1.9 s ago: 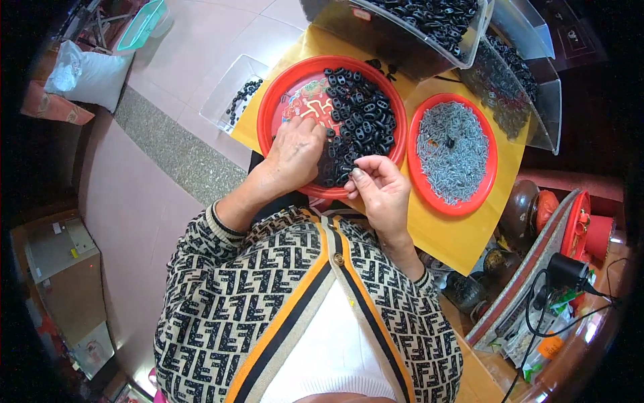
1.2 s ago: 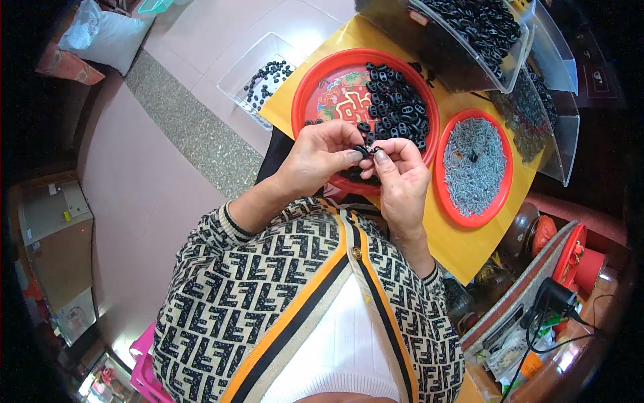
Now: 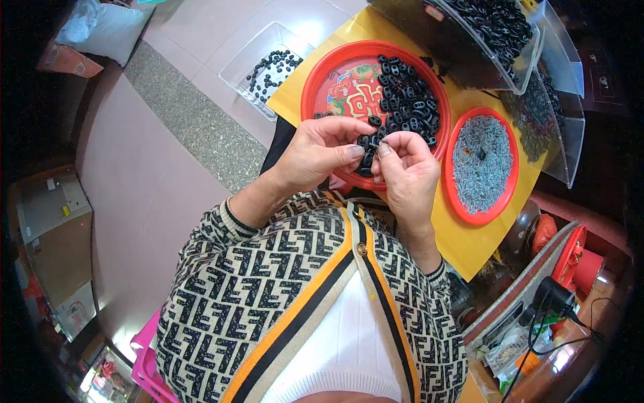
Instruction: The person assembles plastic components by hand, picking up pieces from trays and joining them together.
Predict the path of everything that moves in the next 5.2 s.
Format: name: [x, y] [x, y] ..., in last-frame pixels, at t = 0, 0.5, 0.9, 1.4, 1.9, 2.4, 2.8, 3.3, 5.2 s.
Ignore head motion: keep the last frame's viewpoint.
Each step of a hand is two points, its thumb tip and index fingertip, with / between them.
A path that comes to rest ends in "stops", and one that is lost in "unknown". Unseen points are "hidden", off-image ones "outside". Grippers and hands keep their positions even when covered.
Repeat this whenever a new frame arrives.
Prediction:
black oval plastic housing: [364, 142] [368, 148] [367, 146] [368, 147] [368, 148] [368, 149] [370, 157] [408, 149] hidden
left hand: [360, 148]/[372, 129] [366, 157]/[376, 136] [367, 152]/[371, 140] [367, 154]/[370, 142] [367, 156]/[370, 142] [368, 154]/[370, 142] [366, 162]/[369, 151] [371, 166]/[380, 141] [333, 172]/[340, 161]
right hand: [380, 147]/[382, 143] [378, 149]/[380, 147] [376, 147]/[377, 145] [380, 145]/[378, 143] [379, 147]/[379, 147] [380, 150]/[378, 144] [377, 157]/[377, 150] [424, 148]/[421, 144] [441, 88]/[436, 77]

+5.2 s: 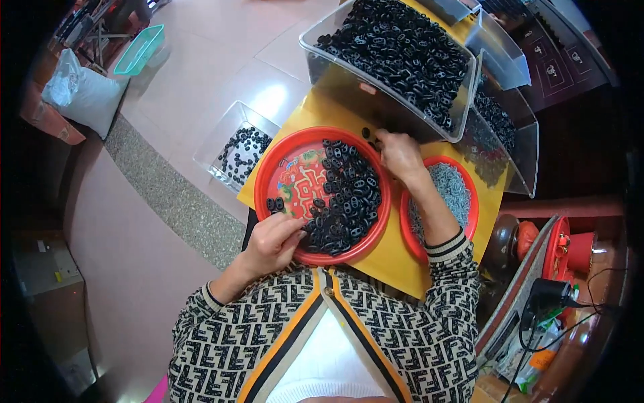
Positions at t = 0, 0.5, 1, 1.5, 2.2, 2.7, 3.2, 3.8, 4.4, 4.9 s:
black oval plastic housing: hidden [320, 216] [309, 216] [307, 223] [314, 238] [320, 235] [316, 237] [320, 226] hidden hidden
left hand: [299, 234]/[302, 224] [320, 222]/[323, 202] [308, 220]/[310, 209] [309, 224]/[311, 213] [313, 233]/[316, 226] [323, 242]/[325, 232] [317, 244]/[318, 231] [315, 226]/[316, 216] [334, 120]/[336, 117] [328, 129]/[331, 122]
right hand: [383, 145]/[378, 136] [329, 212]/[326, 205] [322, 218]/[317, 212] [319, 222]/[315, 219] [323, 233]/[324, 231] [325, 232]/[328, 241] [323, 240]/[325, 237] [332, 240]/[332, 236] [384, 149]/[383, 147] [364, 137]/[368, 135]

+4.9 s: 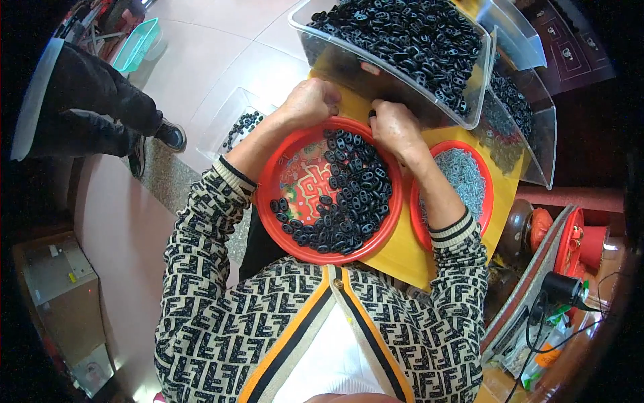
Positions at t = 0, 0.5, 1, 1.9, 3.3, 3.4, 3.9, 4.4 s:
round red tray of black plastic parts: [329, 190] [329, 190] [329, 190] [329, 190] [329, 190] [329, 190] [338, 184] [342, 171]
black oval plastic housing: hidden [353, 108] [285, 158] [287, 194] [325, 91] [337, 86] [342, 96] [342, 96]
left hand: [333, 110]/[336, 102] [341, 95]/[343, 92] [290, 157]/[297, 143] [286, 189]/[295, 171] [326, 86]/[327, 82] [336, 84]/[336, 80] [284, 117]/[281, 110] [280, 155]/[278, 140]
right hand: [373, 118]/[378, 115] [360, 106]/[361, 110] [312, 148]/[305, 149] [313, 202]/[308, 192] [378, 217]/[376, 208] [377, 229]/[381, 220] [350, 237]/[364, 228] [353, 240]/[364, 228]

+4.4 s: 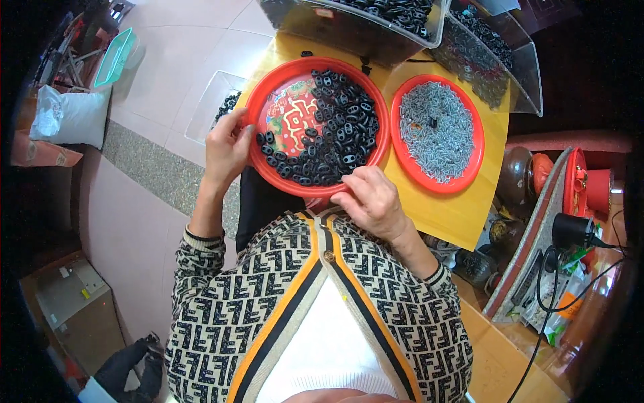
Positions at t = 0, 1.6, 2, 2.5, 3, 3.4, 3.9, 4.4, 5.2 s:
black oval plastic housing: hidden [259, 133] [276, 148] [276, 157] [279, 157] hidden hidden hidden hidden
small black plastic plunger: hidden hidden hidden hidden hidden hidden hidden [301, 136] [308, 150]
small metal spring: hidden hidden hidden hidden hidden hidden [409, 137] [345, 142] [313, 153]
left hand: [251, 127]/[246, 112] [259, 137]/[257, 128] [280, 152]/[276, 145] [276, 161]/[272, 150] [278, 159]/[275, 150] [284, 143]/[291, 136] [294, 147]/[304, 140] [298, 144]/[299, 138] [305, 158]/[303, 138]
right hand: [341, 198]/[349, 182] [427, 134]/[427, 135] [440, 133]/[439, 126] [442, 122]/[440, 114] [432, 124]/[428, 120] [441, 125]/[438, 122] [411, 135]/[406, 133] [349, 141]/[344, 133] [315, 155]/[316, 146]

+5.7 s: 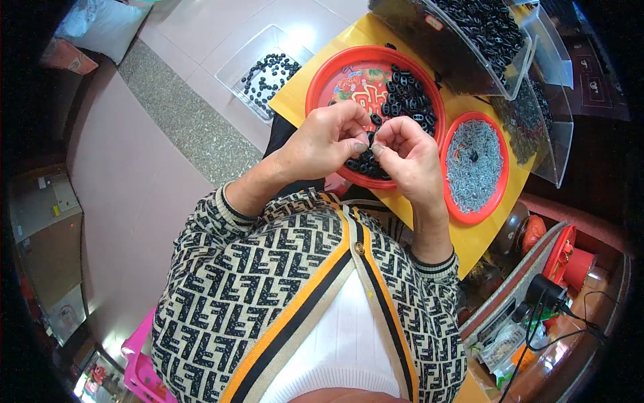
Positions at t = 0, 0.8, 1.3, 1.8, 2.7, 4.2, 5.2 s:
small black plastic plunger: [369, 138] [371, 130] [378, 134] [378, 125] [376, 125] [371, 146] [394, 157]
small metal spring: [374, 143] [371, 138] [379, 139] [380, 131] [378, 130] hidden [388, 152]
left hand: [362, 145]/[367, 128] [368, 131]/[373, 123] [376, 132]/[379, 130] [371, 122]/[378, 117] [369, 115]/[367, 112] [363, 141]/[368, 142] [331, 105]/[350, 99]
right hand: [376, 146]/[379, 139] [373, 139]/[374, 129] [383, 138]/[377, 138] [387, 130]/[384, 126] [381, 134]/[381, 131] [371, 155]/[373, 145] [395, 159]/[395, 150]

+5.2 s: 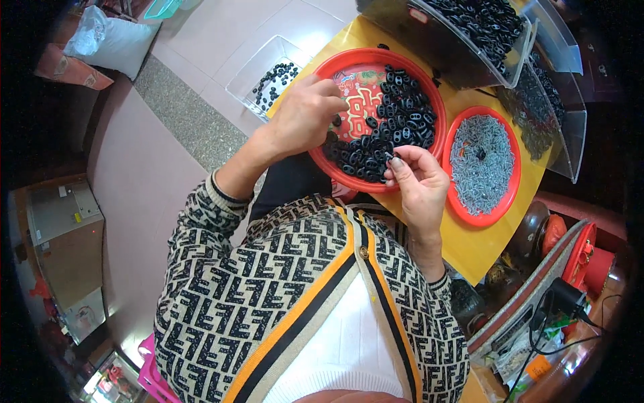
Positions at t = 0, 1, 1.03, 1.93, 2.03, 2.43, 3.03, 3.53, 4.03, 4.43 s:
black oval plastic housing: [336, 120] [355, 144] [355, 144] [361, 155] [361, 157] [362, 153] [362, 154] [365, 163] [365, 141] [355, 143]
small black plastic plunger: [393, 159] [374, 152] [374, 152] [375, 155] [374, 157] [373, 153] hidden hidden hidden hidden
small metal spring: [387, 154] [369, 148] [369, 148] hidden hidden hidden hidden hidden hidden hidden
left hand: [328, 111]/[347, 103] [351, 147]/[363, 131] [351, 147]/[363, 132] [357, 161]/[367, 146] [359, 163]/[370, 147] [362, 162]/[373, 144] [359, 161]/[369, 143] [366, 169]/[374, 154] [361, 148]/[369, 131] [356, 153]/[362, 131]
right hand: [394, 160]/[395, 151] [377, 154]/[379, 147] [377, 154]/[379, 147] [374, 159]/[376, 155] [372, 160]/[374, 155] [372, 157]/[372, 153] [376, 155]/[374, 147] [378, 163]/[378, 157] [386, 141]/[378, 137] [365, 146]/[365, 147]

